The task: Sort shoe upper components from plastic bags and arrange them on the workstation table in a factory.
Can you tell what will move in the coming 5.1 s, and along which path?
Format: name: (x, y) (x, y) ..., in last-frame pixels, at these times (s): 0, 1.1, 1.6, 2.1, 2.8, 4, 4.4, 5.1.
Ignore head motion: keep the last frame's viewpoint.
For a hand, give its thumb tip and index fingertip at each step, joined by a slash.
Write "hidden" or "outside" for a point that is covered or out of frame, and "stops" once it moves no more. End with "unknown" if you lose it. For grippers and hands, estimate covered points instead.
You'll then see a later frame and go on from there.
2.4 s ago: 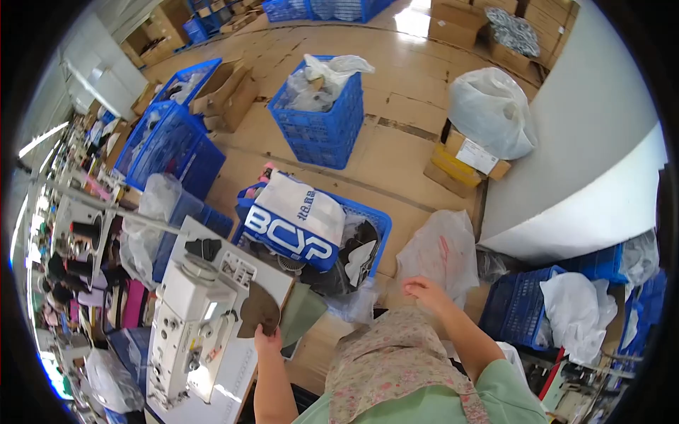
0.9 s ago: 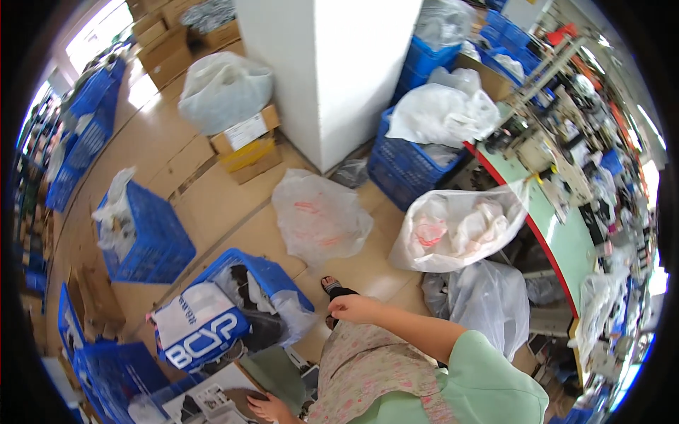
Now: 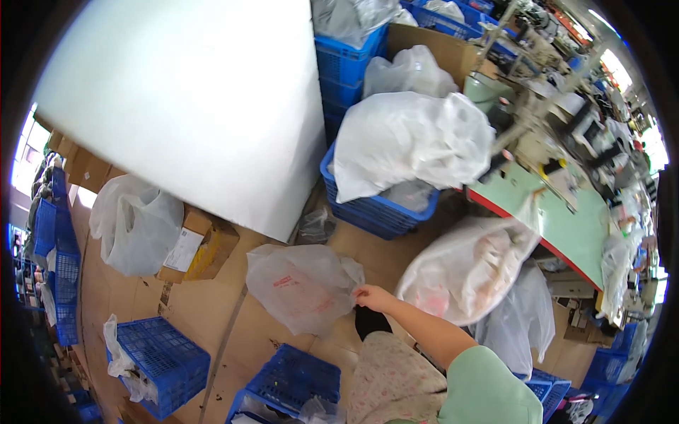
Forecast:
clear plastic bag: (315, 225) (317, 242) (290, 410) outside outside outside outside outside
left hand: outside (322, 386)/(313, 382) (322, 412)/(307, 405) outside outside outside outside outside
right hand: (357, 301)/(353, 295) (315, 262)/(317, 257) (313, 401)/(309, 391) outside outside outside outside outside

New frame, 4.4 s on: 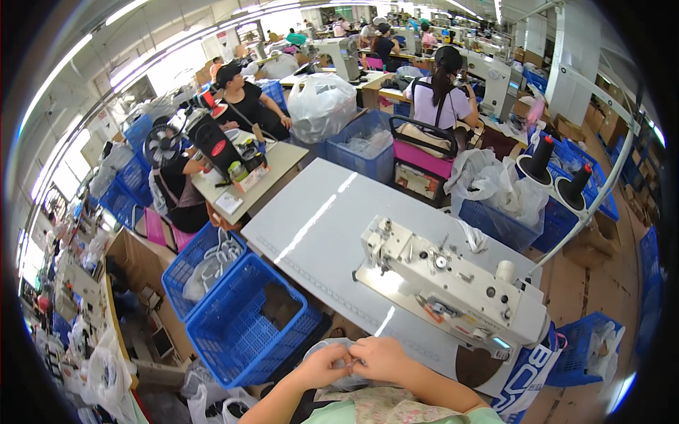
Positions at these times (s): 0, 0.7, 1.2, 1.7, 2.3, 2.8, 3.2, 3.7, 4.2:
clear plastic bag: (334, 358) (294, 260) (286, 235) (282, 228) (299, 227) (301, 222) (287, 215) (291, 220) (316, 257)
left hand: (350, 370)/(346, 364) (283, 258)/(281, 251) (298, 244)/(295, 236) (281, 223)/(283, 214) (273, 224)/(273, 220) (274, 209)/(277, 210) (263, 204)/(276, 202) (258, 209)/(272, 209) (272, 266)/(278, 274)
right hand: (354, 363)/(359, 358) (312, 246)/(310, 249) (304, 234)/(317, 221) (313, 238)/(317, 229) (328, 223)/(331, 220) (336, 215)/(337, 218) (288, 217)/(289, 211) (284, 233)/(290, 234) (314, 253)/(315, 246)

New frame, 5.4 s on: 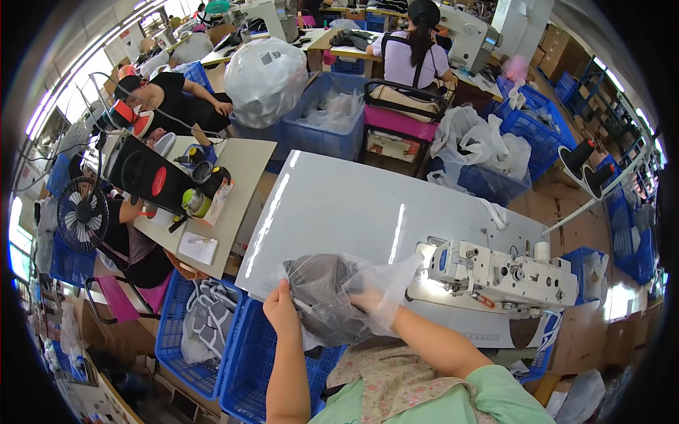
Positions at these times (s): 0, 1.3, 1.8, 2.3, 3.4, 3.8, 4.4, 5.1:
clear plastic bag: (342, 299) (297, 268) (282, 285) (313, 322) (302, 330) (307, 342) stops
bundle of dark white-edged shoe uppers: (318, 282) (330, 262) (351, 254) (352, 260) (362, 262) (345, 262) (324, 263) (319, 338)
bundle of dark white-edged shoe uppers: hidden (372, 270) (382, 276) (383, 277) (392, 280) (380, 276) (366, 270) (366, 270)
left hand: (285, 281)/(294, 293) (220, 272)/(230, 284) (201, 307)/(210, 300) (291, 354)/(280, 332) (294, 329)/(294, 327) (340, 275)/(330, 264) (316, 284)/(318, 277) (313, 326)/(299, 288)
right hand: (343, 300)/(342, 287) (359, 259)/(361, 251) (382, 258)/(378, 257) (378, 263)/(377, 261) (386, 269)/(398, 261) (367, 275)/(383, 261) (342, 282)/(350, 256) (335, 336)/(326, 315)

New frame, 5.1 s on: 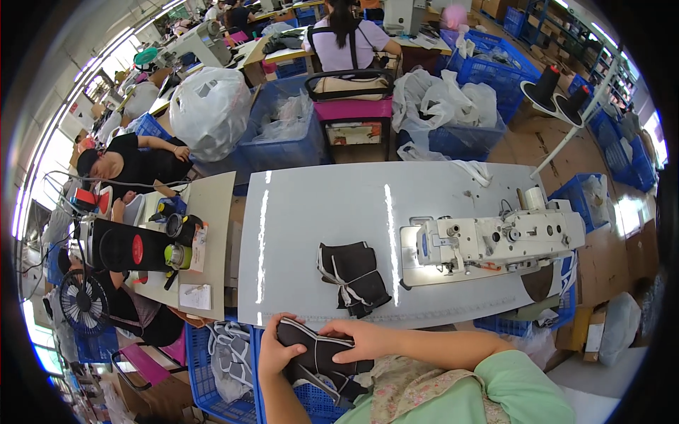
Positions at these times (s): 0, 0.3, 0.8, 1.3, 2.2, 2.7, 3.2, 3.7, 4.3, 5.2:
bundle of dark white-edged shoe uppers: (319, 358) (336, 358) (307, 330) (287, 311) (317, 296) (286, 306) (291, 292) (286, 285) stops
bundle of dark white-edged shoe uppers: (353, 278) (353, 278) (353, 278) (353, 278) (353, 278) (353, 278) (352, 276) (337, 284) (342, 274) (325, 246)
left hand: (310, 349)/(290, 313) (315, 340)/(306, 312) (283, 316)/(269, 298) (253, 311)/(265, 299) (320, 309)/(305, 286) (260, 307)/(269, 292) (262, 299)/(248, 308) (342, 285)/(349, 287) (334, 273)/(345, 269) (316, 247)/(310, 248)
right hand: (335, 353)/(322, 333) (338, 331)/(333, 337) (359, 335)/(358, 334) (376, 338)/(377, 335) (528, 274)/(528, 273) (460, 304)/(458, 301) (369, 276)/(368, 275) (369, 292)/(370, 288) (385, 314)/(386, 311) (461, 312)/(461, 310)

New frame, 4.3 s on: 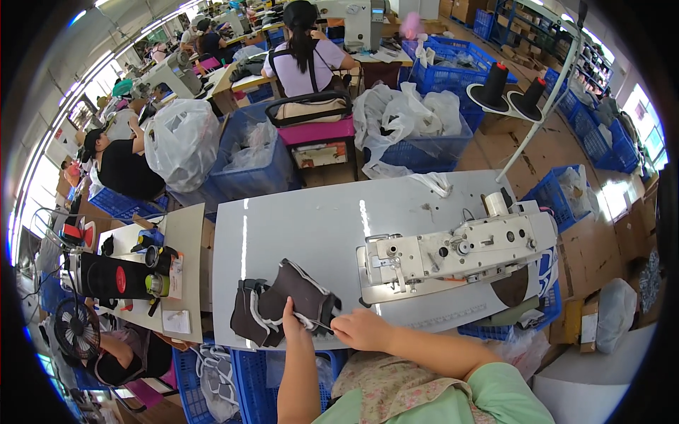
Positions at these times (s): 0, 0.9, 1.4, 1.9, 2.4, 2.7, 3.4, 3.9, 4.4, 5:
bundle of dark white-edged shoe uppers: (300, 297) (289, 271) (298, 271) hidden hidden hidden hidden hidden hidden hidden
clear plastic bag: hidden hidden hidden (519, 325) (519, 325) (510, 321) (544, 319) (579, 309) (591, 309) (584, 310)
stack of dark flat shoe pieces: hidden hidden hidden hidden hidden hidden (529, 322) (558, 315) stops
left hand: (293, 296)/(305, 292) (279, 273)/(276, 273) (305, 312)/(292, 303) (423, 334)/(424, 326) (485, 330)/(481, 329) (484, 337)/(478, 336) (511, 330)/(508, 329) (560, 311)/(552, 304) (571, 300)/(572, 280) (551, 288)/(554, 281)
right hand: (337, 334)/(338, 330) (425, 325)/(426, 323) (489, 280)/(489, 280) (500, 328)/(500, 326) (508, 315)/(508, 314) (499, 305)/(507, 310) (532, 332)/(535, 333) (563, 333)/(561, 325) (569, 325)/(564, 314) (567, 321)/(564, 314)

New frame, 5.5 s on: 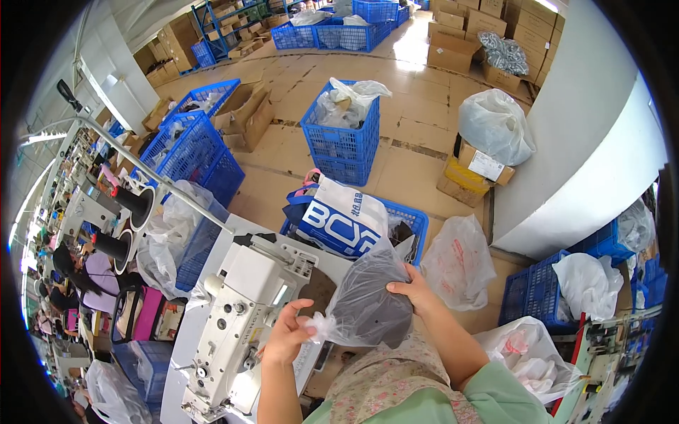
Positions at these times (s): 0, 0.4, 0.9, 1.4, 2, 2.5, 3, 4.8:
clear plastic bag: (366, 301) (381, 299) (386, 291) (397, 295) (406, 293) (378, 306) (354, 320) (423, 289)
stack of dark flat shoe pieces: (375, 303) (388, 301) (420, 293) (432, 295) (437, 288) (423, 291) (403, 303) (331, 307)
left hand: (310, 332)/(309, 303) (318, 346)/(312, 312) (277, 305)/(289, 295) (284, 306)/(284, 300) (313, 344)/(311, 340) (305, 351)/(323, 345) (348, 324)/(338, 298) (306, 329)/(304, 316)
right hand: (389, 286)/(390, 266) (400, 283)/(401, 261) (438, 273)/(429, 261) (459, 274)/(446, 265) (459, 272)/(451, 261) (443, 271)/(434, 262) (419, 281)/(405, 270) (450, 259)/(449, 254)

